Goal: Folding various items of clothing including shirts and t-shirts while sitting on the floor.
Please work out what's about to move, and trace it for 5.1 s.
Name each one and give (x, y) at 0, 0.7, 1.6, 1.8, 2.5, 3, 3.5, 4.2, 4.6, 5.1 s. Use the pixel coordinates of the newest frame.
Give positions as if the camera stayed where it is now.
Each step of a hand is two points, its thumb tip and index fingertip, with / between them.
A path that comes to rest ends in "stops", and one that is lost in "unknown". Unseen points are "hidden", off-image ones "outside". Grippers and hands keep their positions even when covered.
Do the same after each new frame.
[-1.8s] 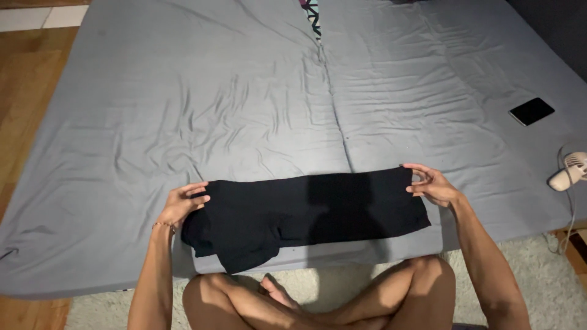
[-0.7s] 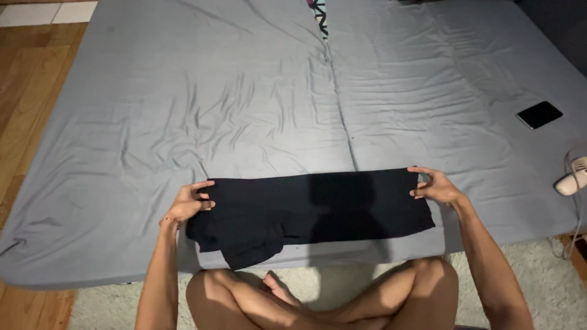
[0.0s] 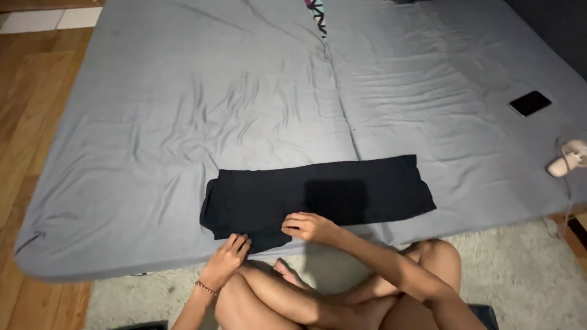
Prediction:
black button-up shirt: (314, 196) (322, 195) (316, 194) (318, 192) (310, 194) (310, 193) (305, 192) (301, 197) (275, 208) (270, 210)
left hand: (243, 255)/(248, 240) (253, 193)/(244, 175) (266, 194)/(249, 173) (275, 201)/(250, 171) (274, 194)/(248, 169) (292, 193)/(282, 173) (308, 193)/(285, 170) (324, 168)/(333, 162) (270, 203)/(270, 192) (233, 211)/(230, 199)
right hand: (295, 234)/(285, 228) (292, 191)/(293, 178) (265, 190)/(271, 169) (276, 197)/(285, 172) (401, 182)/(419, 162) (400, 181)/(420, 162) (388, 174)/(405, 179) (368, 157)/(377, 140) (304, 201)/(305, 181) (354, 208)/(350, 194)

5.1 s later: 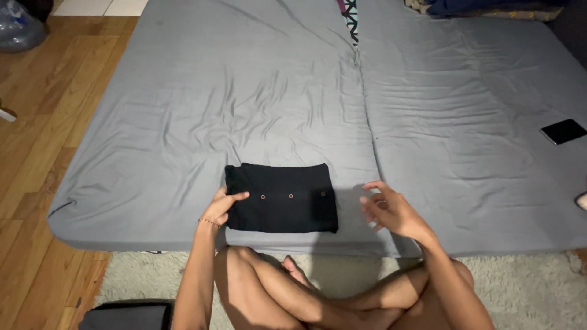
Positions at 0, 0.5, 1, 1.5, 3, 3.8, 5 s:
black button-up shirt: (282, 199) (282, 200) (286, 202) (301, 139) (302, 166) (298, 168) (247, 180)
left hand: (247, 195)/(245, 183) (241, 168)/(220, 157) (252, 183)/(254, 170) (247, 146)/(248, 132) (298, 168)/(287, 146) (246, 151)/(238, 163) (180, 172)/(183, 184)
right hand: (364, 203)/(362, 190) (332, 167)/(322, 164) (331, 169)/(343, 176) (358, 138)/(362, 131) (305, 159)/(314, 140) (351, 152)/(353, 161) (291, 139)/(295, 138)

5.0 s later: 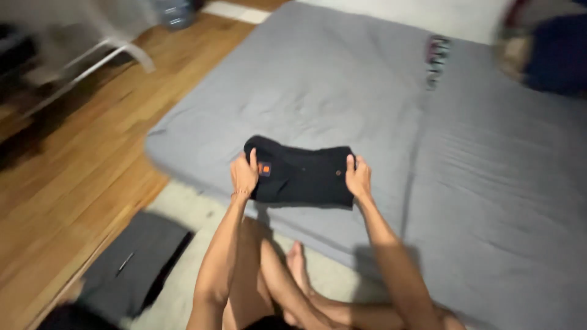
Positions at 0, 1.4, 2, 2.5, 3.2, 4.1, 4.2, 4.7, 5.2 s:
black button-up shirt: (301, 175) (173, 292) (168, 298) (172, 302) (168, 297) (170, 294) (170, 291) (164, 302) (177, 290)
left hand: (254, 149)/(252, 160) outside (73, 313)/outside (132, 235)/(141, 227) (114, 258)/(91, 252) (127, 276)/(101, 273) (121, 275)/(93, 270) (154, 252)/(120, 250) (122, 267)/(89, 265)
right hand: (350, 155)/(355, 156) (144, 235)/(155, 234) (170, 247)/(184, 238) (184, 257)/(189, 250) (175, 235)/(174, 225) (147, 234)/(149, 221) (160, 218)/(161, 208) (198, 218)/(184, 227) (143, 233)/(139, 219)

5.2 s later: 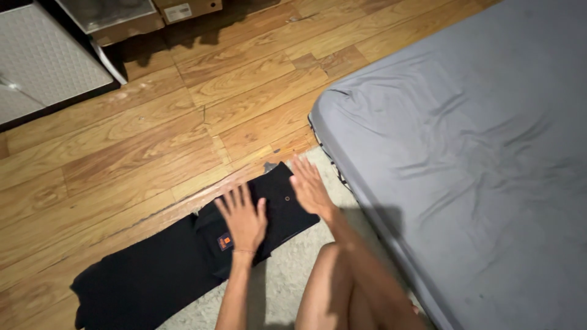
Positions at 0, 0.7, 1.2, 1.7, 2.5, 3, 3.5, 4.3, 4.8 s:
black button-up shirt: (261, 216) (263, 207) (279, 206) stops
left hand: (266, 200)/(243, 181) (265, 207)/(250, 189) (265, 225)/(250, 204) outside unknown
right hand: (294, 179)/(294, 160) (263, 196)/(264, 173) (318, 188)/(322, 165) outside unknown

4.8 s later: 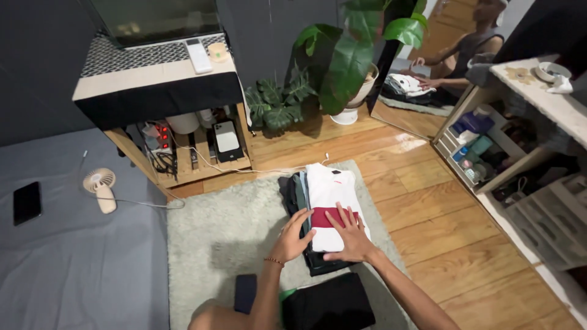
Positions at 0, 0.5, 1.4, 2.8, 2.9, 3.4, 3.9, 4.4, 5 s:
white t-shirt with red stripe: (334, 209) (330, 203) (297, 214) outside outside outside outside outside outside
left hand: (314, 231)/(311, 210) (307, 227)/(305, 213) (274, 220)/(309, 211) outside outside outside outside outside outside
right hand: (324, 256)/(328, 211) (333, 230)/(330, 213) (307, 228)/(294, 214) outside outside outside outside outside outside

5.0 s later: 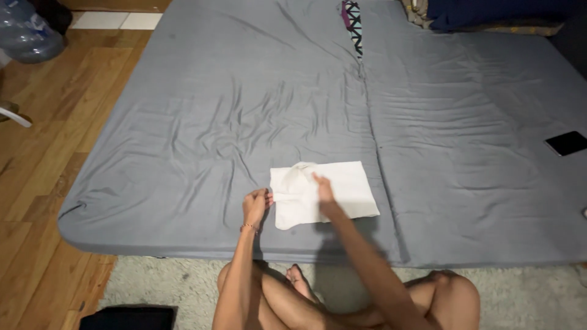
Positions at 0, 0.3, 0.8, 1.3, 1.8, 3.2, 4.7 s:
white t-shirt with red stripe: (321, 192) (338, 184) (356, 203) (356, 223) (362, 224) (352, 170) (358, 172)
left hand: (263, 189)/(269, 191) (275, 187)/(270, 195) (267, 185)/(261, 181) (280, 205)/(273, 189) (277, 199)/(274, 193) (277, 153)/(280, 151) (268, 168)/(254, 176)
right hand: (315, 180)/(309, 174) (408, 161)/(390, 157) (443, 210)/(464, 197) (428, 195)/(441, 175) (455, 190)/(456, 188) (431, 188)/(438, 178) (445, 204)/(455, 207)

